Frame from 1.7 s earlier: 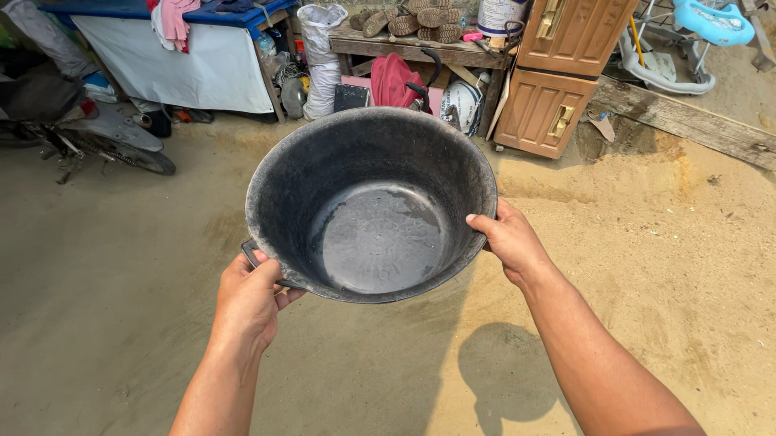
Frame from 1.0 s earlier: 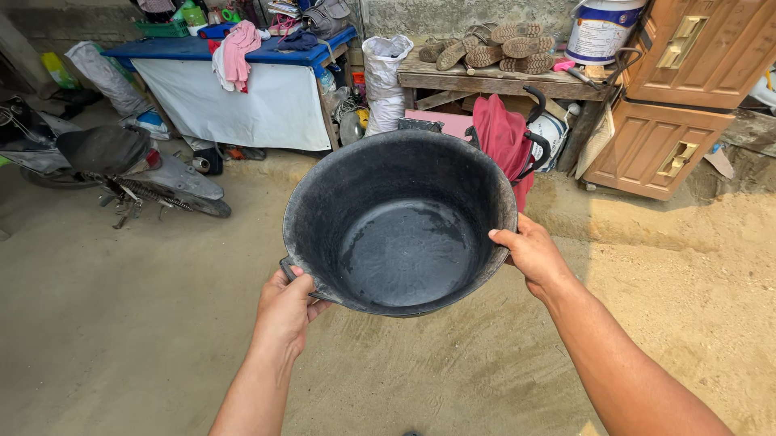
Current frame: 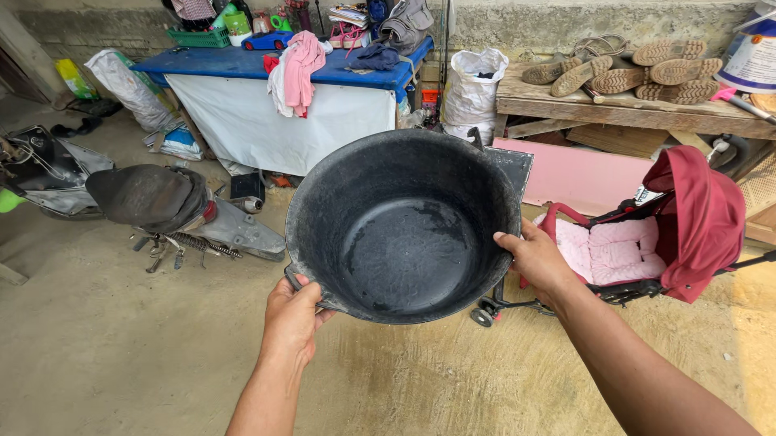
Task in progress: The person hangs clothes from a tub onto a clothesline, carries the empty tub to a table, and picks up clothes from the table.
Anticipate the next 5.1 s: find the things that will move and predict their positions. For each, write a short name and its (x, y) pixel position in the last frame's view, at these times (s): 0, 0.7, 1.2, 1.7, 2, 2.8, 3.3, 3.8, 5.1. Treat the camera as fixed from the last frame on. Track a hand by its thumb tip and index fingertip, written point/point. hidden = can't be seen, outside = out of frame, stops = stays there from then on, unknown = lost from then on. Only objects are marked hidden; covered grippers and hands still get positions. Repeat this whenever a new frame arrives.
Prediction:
black plastic tub: (404, 226) (316, 125) (260, 85) (203, 76) (190, 61) (173, 0) outside outside outside
left hand: (319, 288)/(314, 280) (256, 177)/(251, 172) (203, 121)/(196, 116) (162, 99)/(154, 96) (149, 83)/(144, 80) (169, 22)/(167, 21) (190, 3)/(188, 6) (196, 16)/(207, 10) (204, 39)/(218, 18)
right hand: (498, 236)/(492, 223) (390, 124)/(388, 119) (324, 84)/(329, 91) (260, 70)/(266, 74) (247, 55)/(253, 62) (175, 35)/(194, 34) (182, 22)/(200, 22) (191, 20)/(210, 20) (191, 39)/(214, 19)

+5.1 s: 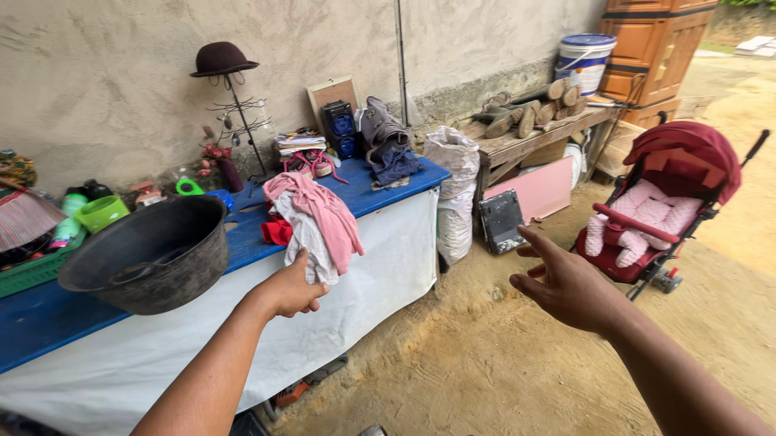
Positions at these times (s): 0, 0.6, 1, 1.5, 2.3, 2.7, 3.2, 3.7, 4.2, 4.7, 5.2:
bundle of pink, white and red clothes: (310, 224) (310, 224) (310, 224) (310, 224) (310, 224) (310, 224) (310, 224) (310, 224) (354, 136) (359, 128) (313, 165)
left hand: (326, 290)/(299, 247) (435, 236)/(394, 208) (571, 262)/(555, 238) (651, 258)/(643, 246) (437, 195)/(427, 194) (408, 194)/(392, 197) (369, 208)/(345, 210) (334, 215)/(297, 219) (388, 182)/(356, 176) (370, 166)/(336, 164) (333, 146)/(298, 141)
right hand: (508, 277)/(517, 222) (698, 304)/(730, 260) outside outside (571, 166)/(571, 140) (502, 148)/(491, 128) (431, 155)/(416, 140) (369, 187)/(368, 191) (370, 170)/(358, 183) (357, 167)/(345, 169) (310, 130)/(300, 155)

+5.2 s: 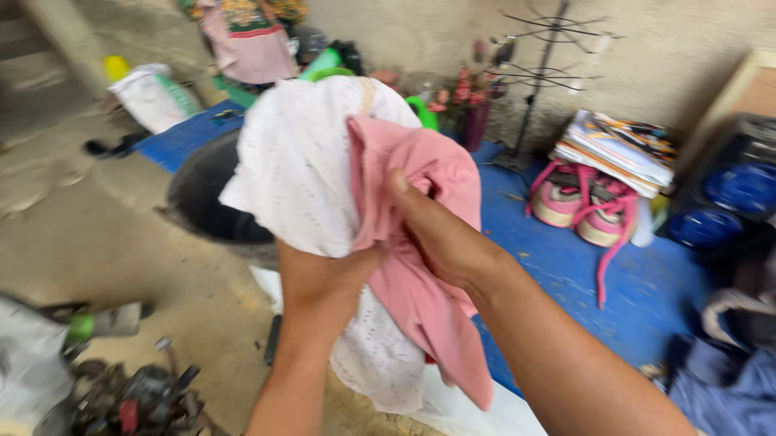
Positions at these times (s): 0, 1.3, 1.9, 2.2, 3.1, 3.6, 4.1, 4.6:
black plastic tub: (212, 200) (212, 200) (212, 200) (212, 200) (423, 227) (428, 233) (428, 233) hidden
bundle of pink, white and red clothes: (364, 230) (99, 246) (256, 199) (261, 180) (190, 138) (190, 138) hidden hidden
left hand: (383, 245)/(336, 180) (110, 219)/(40, 179) (273, 210)/(258, 179) (281, 191)/(275, 183) (373, 158)/(374, 161) (491, 188)/(493, 171) outside unknown
right hand: (392, 179)/(364, 198) (352, 266)/(345, 229) (402, 261)/(405, 224) (442, 217)/(461, 177) (580, 241)/(618, 238) (695, 347)/(700, 342) unknown

